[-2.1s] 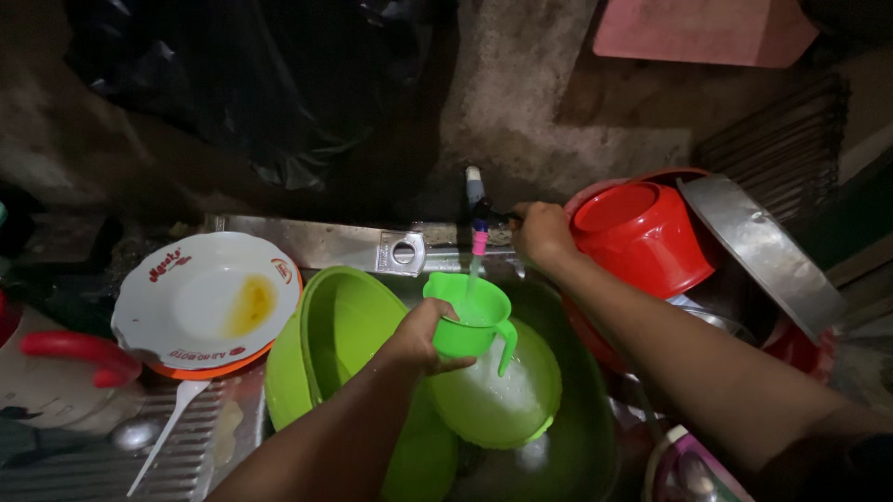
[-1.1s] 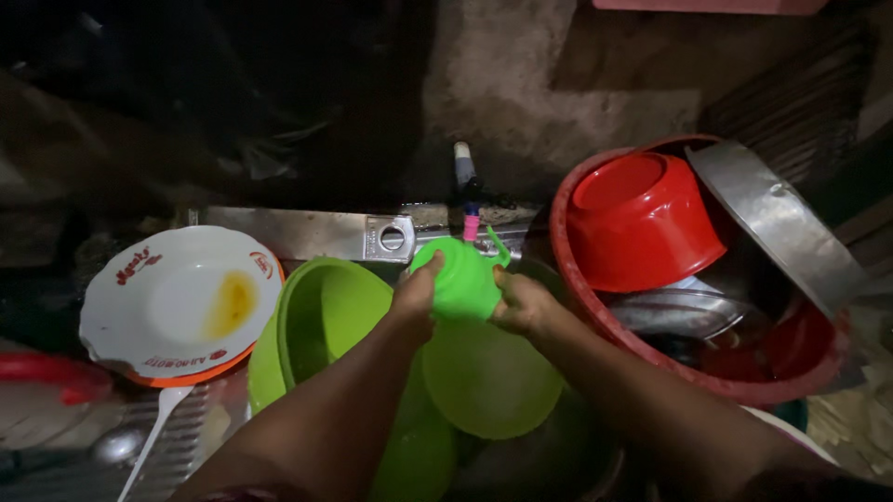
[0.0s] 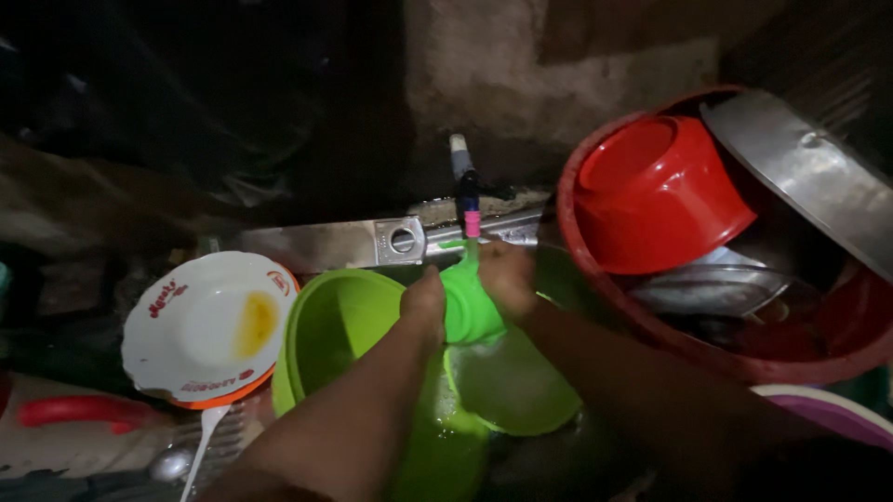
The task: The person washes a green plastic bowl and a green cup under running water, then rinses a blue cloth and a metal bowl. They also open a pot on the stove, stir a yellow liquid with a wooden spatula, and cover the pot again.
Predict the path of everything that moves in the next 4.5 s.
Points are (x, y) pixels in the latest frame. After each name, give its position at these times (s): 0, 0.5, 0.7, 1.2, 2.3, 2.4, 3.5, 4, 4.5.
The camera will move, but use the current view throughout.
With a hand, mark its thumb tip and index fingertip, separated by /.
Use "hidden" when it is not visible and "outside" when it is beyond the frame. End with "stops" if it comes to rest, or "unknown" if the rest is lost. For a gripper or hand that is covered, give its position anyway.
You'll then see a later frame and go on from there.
green plastic cup with handle: (470, 300) (493, 305) (509, 299) (514, 271) (505, 248) (512, 258) (486, 257) (465, 241) (499, 225)
left hand: (431, 267)/(440, 283) (489, 258)/(470, 233) (483, 245)/(486, 229) (499, 216)/(502, 194) (456, 252)/(460, 271) (468, 224)/(469, 252) (462, 229)/(464, 217) (423, 239)/(467, 230) (450, 221)/(487, 236)
right hand: (479, 253)/(478, 258) (498, 251)/(488, 245) (509, 249)/(495, 233) (516, 218)/(512, 208) (513, 195)/(520, 195) (496, 221)/(500, 215) (498, 284)/(479, 271) (468, 217)/(465, 225) (466, 223)/(463, 239)

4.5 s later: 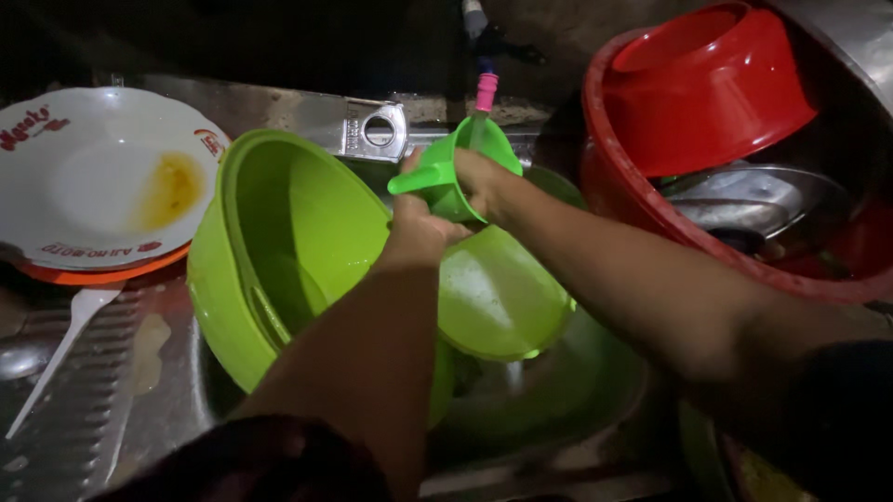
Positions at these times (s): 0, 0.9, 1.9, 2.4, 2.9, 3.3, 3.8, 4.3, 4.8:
green plastic cup with handle: (463, 167) (455, 146) (452, 202) (471, 191) (503, 227) (504, 218) (546, 188) (543, 216) (579, 222)
large lime-green plastic bowl: (304, 265) (304, 265) (304, 265) (304, 265) (304, 265) (297, 414) (341, 419) (286, 392) (334, 320)
left hand: (415, 151)/(448, 176) (384, 125)/(398, 139) (436, 197)/(443, 185) (434, 172)/(419, 169) (431, 329)/(420, 298) (303, 405)/(316, 385) (316, 187)/(321, 206) (207, 188)/(240, 218) (259, 155)/(278, 186)
right hand: (429, 159)/(422, 176) (509, 150)/(488, 143) (466, 257)/(457, 211) (503, 230)/(487, 223) (533, 226)/(515, 237) (540, 212)/(524, 221) (549, 210)/(522, 219) (583, 209)/(570, 215) (617, 215)/(608, 218)

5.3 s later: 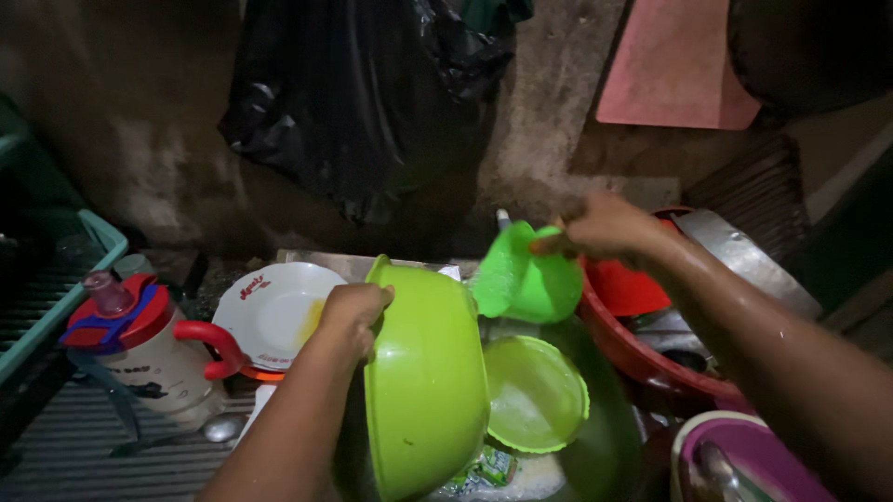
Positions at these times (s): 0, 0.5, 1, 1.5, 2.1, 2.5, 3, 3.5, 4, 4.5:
green plastic cup with handle: (530, 275) (461, 238) (510, 331) (512, 301) (504, 309) (504, 311) (502, 311) (505, 312) (507, 313) (513, 322)
large lime-green plastic bowl: (424, 379) (413, 377) (386, 370) (396, 369) (392, 377) (394, 376) stops
left hand: (391, 285)/(384, 298) (386, 287)/(377, 292) (313, 285)/(308, 294) (320, 292)/(320, 305) (317, 297)/(312, 311) (317, 299)/(308, 315) (314, 301)/(314, 315) (320, 299)/(321, 313) (321, 299)/(320, 312) (346, 295)/(351, 309)
right hand: (542, 248)/(568, 249) (448, 235)/(464, 186) (528, 311)/(530, 326) (541, 297)/(531, 301) (532, 307)/(522, 309) (532, 306)/(522, 308) (527, 305)/(518, 311) (529, 305)/(522, 310) (530, 305)/(522, 311) (541, 307)/(539, 313)

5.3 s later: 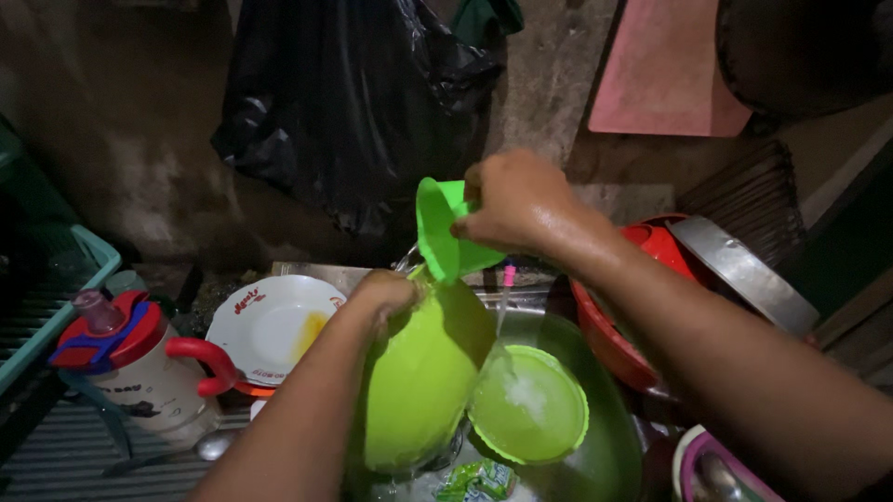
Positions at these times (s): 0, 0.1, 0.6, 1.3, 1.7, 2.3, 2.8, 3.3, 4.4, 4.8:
green plastic cup with handle: (458, 230) (464, 238) (528, 324) (519, 305) (523, 303) (509, 298) (510, 302) (481, 316) (480, 335) (471, 327)
large lime-green plastic bowl: (421, 370) (416, 358) (399, 359) (400, 352) (398, 353) (401, 366) (395, 392) (308, 392) stops
left hand: (422, 285)/(417, 293) (412, 279)/(410, 290) (369, 265)/(359, 277) (372, 257)/(368, 268) (369, 256)/(371, 268) (387, 279)/(388, 286) (345, 311)/(325, 290) (469, 310)/(472, 316) (457, 350)/(451, 331) (460, 343)/(466, 333)
right hand: (460, 232)/(478, 200) (474, 241)/(489, 209) (544, 303)/(549, 320) (547, 294)/(541, 302) (550, 289)/(539, 304) (533, 308)/(529, 311) (542, 305)/(539, 312) (512, 319)/(509, 325) (447, 358)/(450, 358) (498, 337)/(514, 349)

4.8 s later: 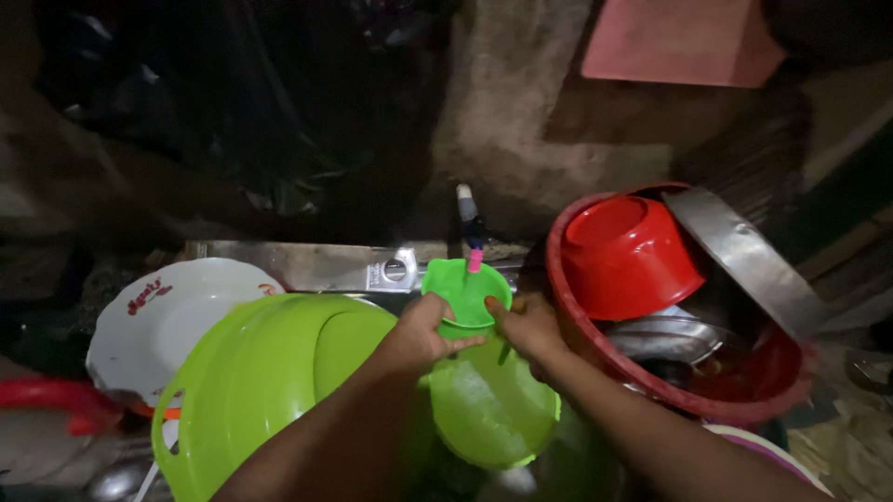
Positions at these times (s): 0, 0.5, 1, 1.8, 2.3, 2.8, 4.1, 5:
green plastic cup with handle: (465, 296) (487, 335) (473, 295) (682, 290) (829, 311) (864, 336) stops
large lime-green plastic bowl: (276, 393) (343, 393) (384, 383) (475, 358) (486, 350) (509, 360) (529, 362) (549, 369)
left hand: (453, 314)/(458, 301) (295, 265)/(263, 254) (327, 265)/(299, 277) (432, 258)/(424, 247) (404, 222)/(398, 214) (418, 225)/(411, 203) (419, 372)/(418, 365) (434, 374)/(427, 377)
right hand: (493, 306)/(510, 317) (520, 308)/(523, 308) (500, 240)/(501, 230) (568, 215)/(580, 202) (758, 284)/(748, 297) (786, 294)/(815, 295) (538, 377)/(508, 356) (589, 396)/(558, 347)

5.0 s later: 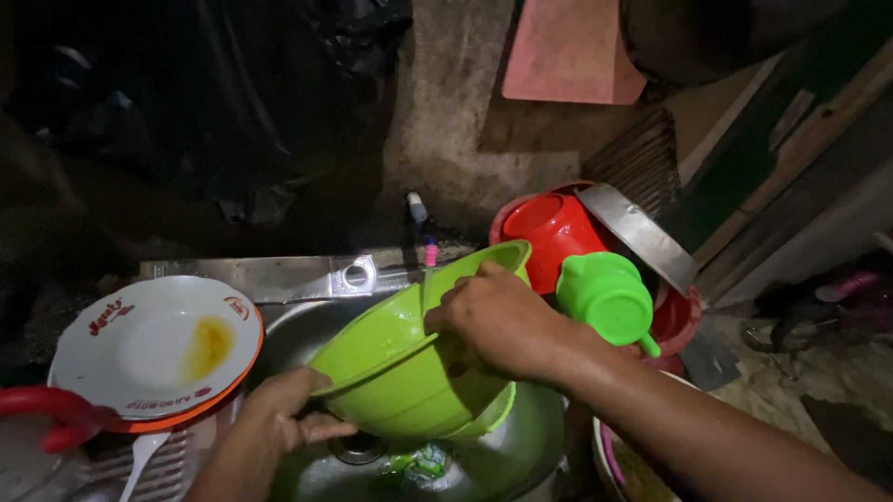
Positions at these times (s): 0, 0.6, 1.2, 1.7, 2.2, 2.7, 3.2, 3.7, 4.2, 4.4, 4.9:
large lime-green plastic bowl: (419, 351) (399, 356) (395, 340) (349, 337) (322, 340) (339, 272) (389, 165) (375, 254) (357, 242) (355, 212) (467, 87)
left hand: (328, 377)/(324, 382) (307, 386)/(314, 387) (305, 387)/(317, 376) (203, 369)/(198, 332) (144, 363)/(114, 302) (267, 261)/(261, 160) (361, 269)/(388, 196) (368, 345)/(422, 293) (304, 319)/(203, 288) (356, 263)/(267, 230) (506, 118)/(436, 73)
right hand: (459, 372)/(431, 331) (459, 355)/(433, 335) (485, 345)/(458, 314) (448, 206)/(463, 199) (426, 252)/(437, 269) (385, 323)/(371, 330) (408, 230)/(381, 244) (495, 245)/(470, 249) (478, 257)/(451, 252) (484, 225)/(457, 226) (550, 212)/(524, 204)

